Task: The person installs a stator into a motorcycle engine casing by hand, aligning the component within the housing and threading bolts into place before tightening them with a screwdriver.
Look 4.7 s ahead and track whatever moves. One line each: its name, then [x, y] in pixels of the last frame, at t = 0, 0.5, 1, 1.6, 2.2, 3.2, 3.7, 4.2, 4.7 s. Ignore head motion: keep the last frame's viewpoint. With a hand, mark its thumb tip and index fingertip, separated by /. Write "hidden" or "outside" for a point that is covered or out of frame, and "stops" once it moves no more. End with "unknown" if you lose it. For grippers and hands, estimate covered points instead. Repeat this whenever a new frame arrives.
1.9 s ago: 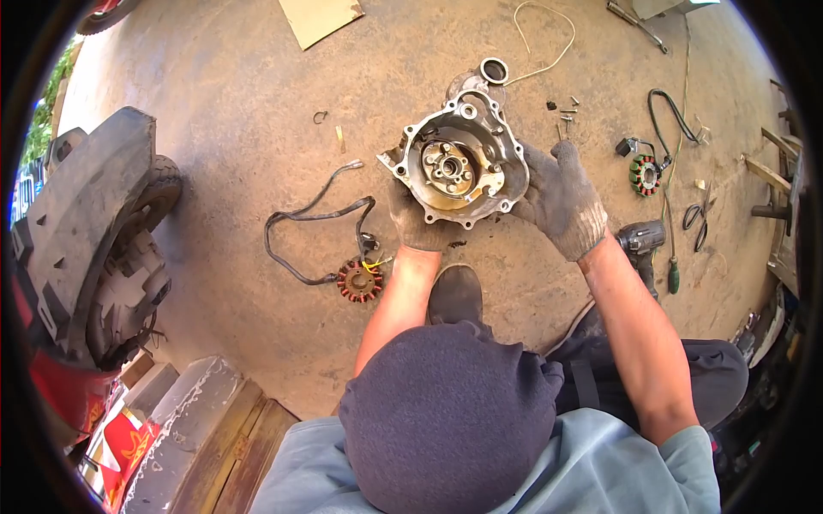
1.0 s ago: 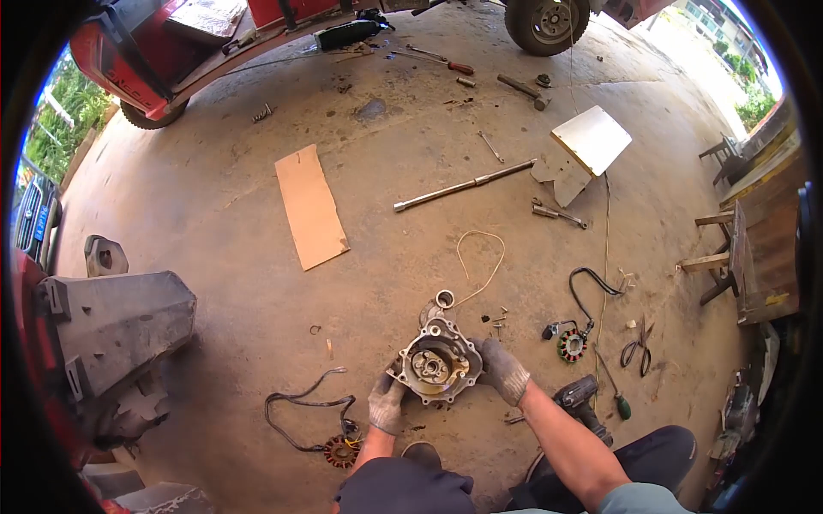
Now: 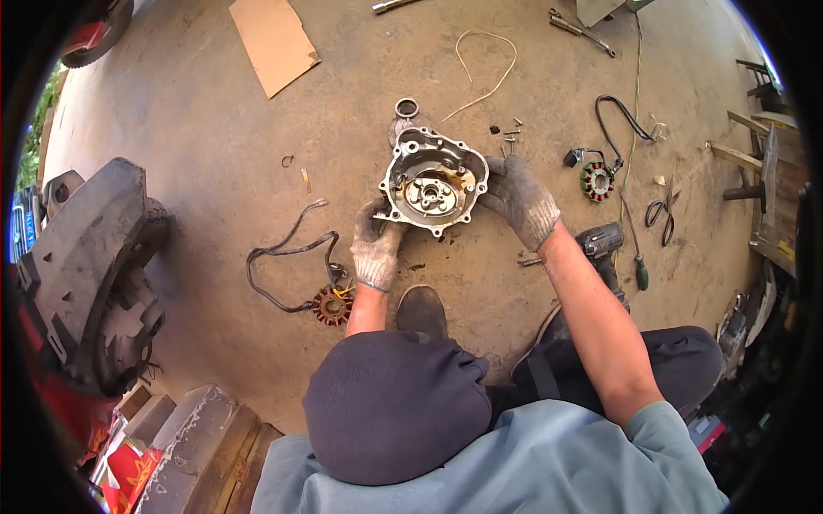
silver engine casing: [433, 180] [435, 178] [435, 179] [431, 190] [424, 184] [412, 185] stops
green stator with black cable: [597, 181] [597, 181] [597, 181] [597, 181] [597, 181] [597, 181] [570, 173] [612, 155] [626, 170]
left hand: [399, 214]/[386, 201] [377, 208]/[375, 193] [375, 177]/[376, 174] [387, 209]/[384, 200] [393, 222]/[386, 213] [476, 301]/[462, 292] [511, 300]/[500, 284] [626, 185]/[590, 145] [652, 226]/[634, 191]
right hand: [509, 154]/[477, 162] [509, 160]/[483, 172] [492, 162]/[473, 173] [483, 157]/[471, 152] [497, 193]/[503, 196] [606, 257]/[598, 252] [583, 132]/[593, 131] [603, 167]/[594, 165] [594, 199]/[585, 182]

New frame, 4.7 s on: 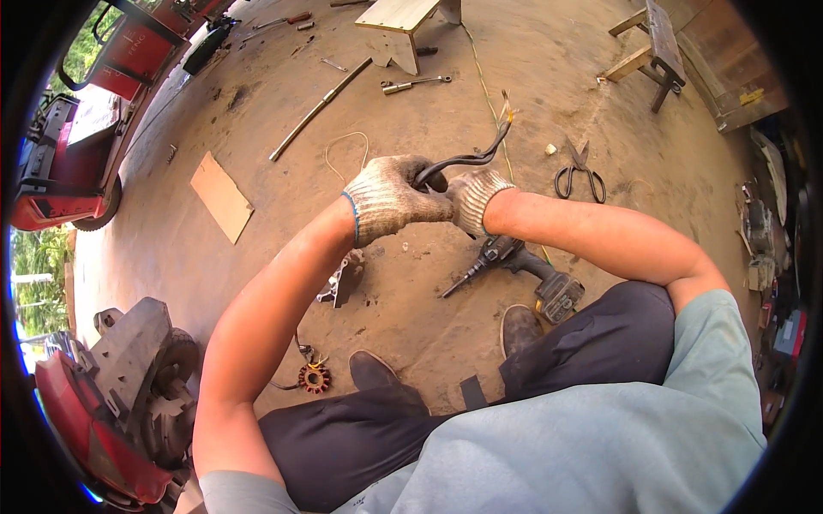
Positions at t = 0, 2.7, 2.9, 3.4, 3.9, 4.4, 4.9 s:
green stator with black cable: [450, 173] [468, 203] [471, 204] [478, 199] [485, 206] [464, 202] [430, 257]
small white-topped wooden stool: [405, 24] [405, 24] [406, 19] [601, 59] [476, 501] [464, 463] [478, 466]
left hand: [452, 205]/[436, 189] [362, 316]/[359, 306] [368, 324]/[366, 317] [368, 300]/[365, 288] [387, 296]/[383, 272] [404, 272]/[402, 262] [417, 304]/[418, 299]
right hand: [450, 212]/[443, 203] [425, 55]/[443, 46] [409, 44]/[427, 39] [709, 115]/[698, 103] [680, 427]/[675, 425] [592, 403]/[589, 395] [538, 283]/[516, 247]

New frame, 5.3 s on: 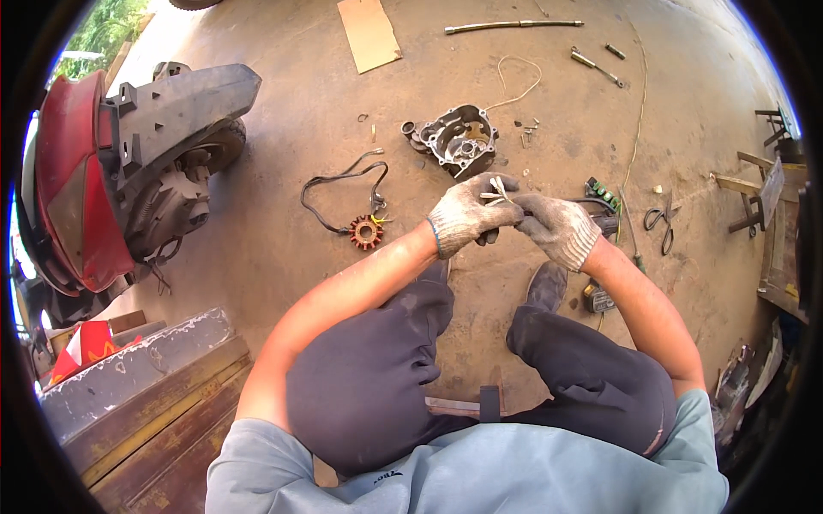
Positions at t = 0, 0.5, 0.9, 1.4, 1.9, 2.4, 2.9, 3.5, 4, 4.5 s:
silver engine casing: [459, 140] [458, 143] [478, 171] [496, 185] [500, 188] [500, 187] [502, 189] [499, 186] [488, 195] [495, 183]
green stator with black cable: [602, 197] [594, 182] [590, 172] [595, 191] [590, 187] [594, 190] [598, 192] [598, 192] [497, 148] [580, 176]
left hand: [518, 211]/[515, 197] [440, 158]/[443, 165] [457, 192]/[455, 180] [485, 212]/[467, 195] [489, 214]/[474, 198] [489, 216]/[477, 201] [488, 216]/[478, 203] stops
right hand: [521, 222]/[518, 205] [554, 192]/[548, 186] [525, 189]/[521, 174] [502, 212]/[503, 209] [491, 203]/[491, 213] [492, 203]/[503, 201] [492, 206]/[500, 207] [491, 204]/[497, 206] [493, 134]/[486, 151] [483, 174]/[476, 173]

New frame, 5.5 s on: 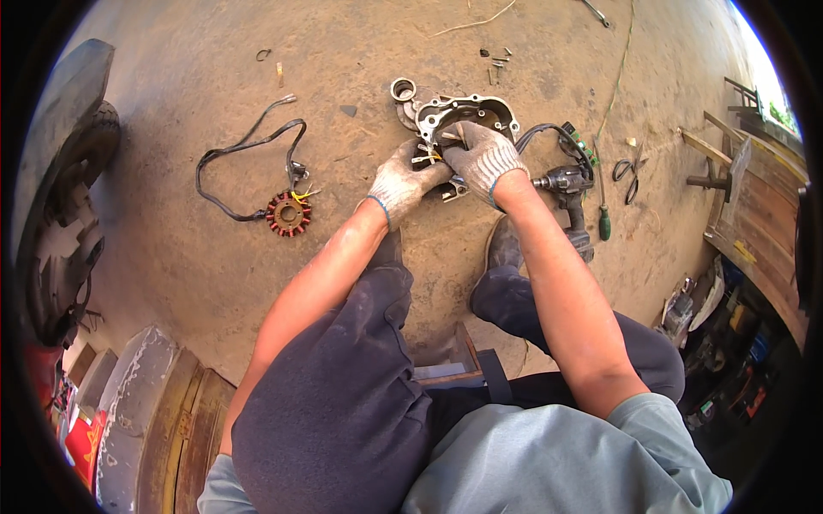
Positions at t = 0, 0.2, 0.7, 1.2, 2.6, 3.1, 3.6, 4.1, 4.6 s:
right hand: [447, 144]/[450, 141] [443, 156]/[444, 153] [454, 154]/[452, 140] [456, 144]/[458, 142] [454, 148]/[455, 147] [446, 152]/[448, 151] [446, 159]/[447, 154] [453, 162]/[450, 152] [456, 152]/[453, 144]

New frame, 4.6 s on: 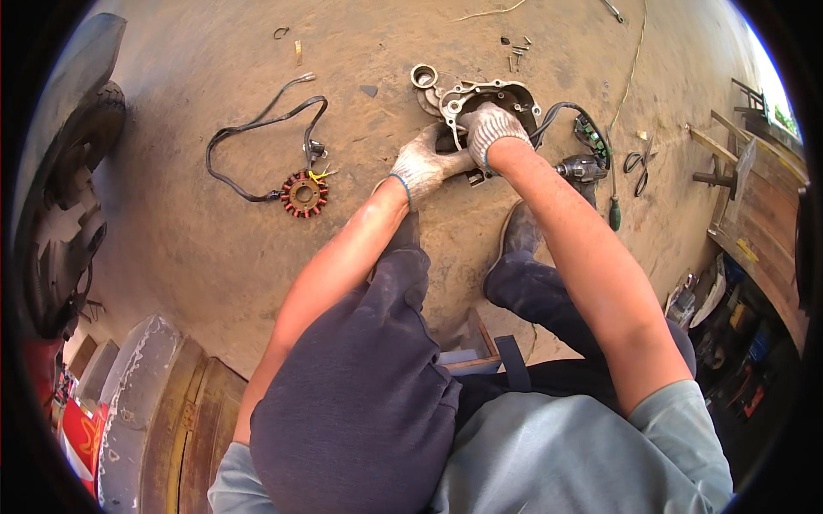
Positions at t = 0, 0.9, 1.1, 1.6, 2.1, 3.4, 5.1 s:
silver engine casing: [486, 113] [488, 107] [486, 108] [485, 107] [477, 105] [467, 110] [469, 112]
left hand: [480, 157]/[458, 133] [444, 130]/[441, 121] [448, 133]/[443, 121] [445, 132]/[440, 128] [435, 123]/[432, 120] [415, 124]/[426, 108] [415, 114]/[423, 101]
right hand: [475, 136]/[470, 129] [475, 120]/[473, 113] [473, 118]/[472, 111] [469, 122]/[468, 112] [467, 115]/[462, 110] [461, 111]/[455, 106] [464, 111]/[465, 108]

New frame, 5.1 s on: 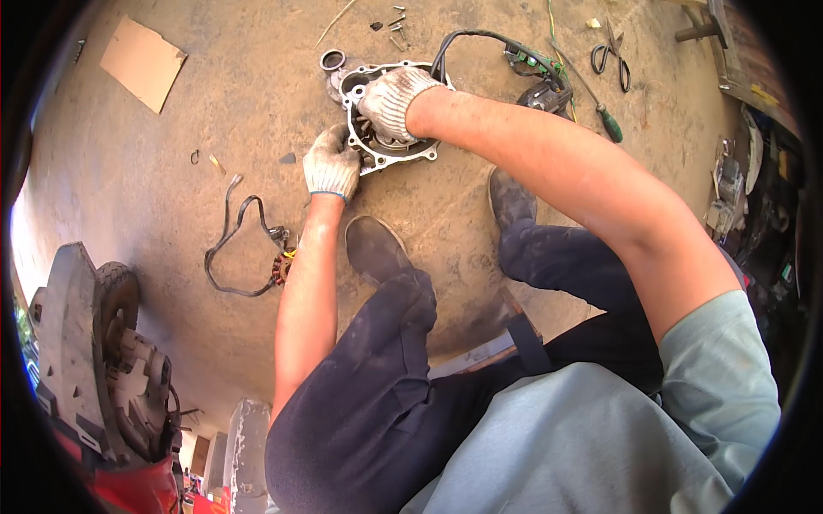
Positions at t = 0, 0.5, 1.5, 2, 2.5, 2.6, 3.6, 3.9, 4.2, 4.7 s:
left hand: [347, 145]/[348, 127] [348, 147]/[349, 127] [358, 141]/[359, 131] [347, 149]/[343, 141] [352, 152]/[346, 146] [351, 153]/[348, 144] [339, 163]/[357, 142] [341, 160]/[359, 142] [346, 159]/[358, 139] [351, 159]/[362, 141]
right hand: [383, 119]/[385, 113] [369, 117]/[371, 112] [372, 134]/[373, 120] [383, 122]/[384, 118] [361, 116]/[368, 108] [359, 110]/[371, 101] [381, 122]/[390, 116] [377, 122]/[380, 116] [380, 124]/[386, 120] [385, 129]/[391, 122]

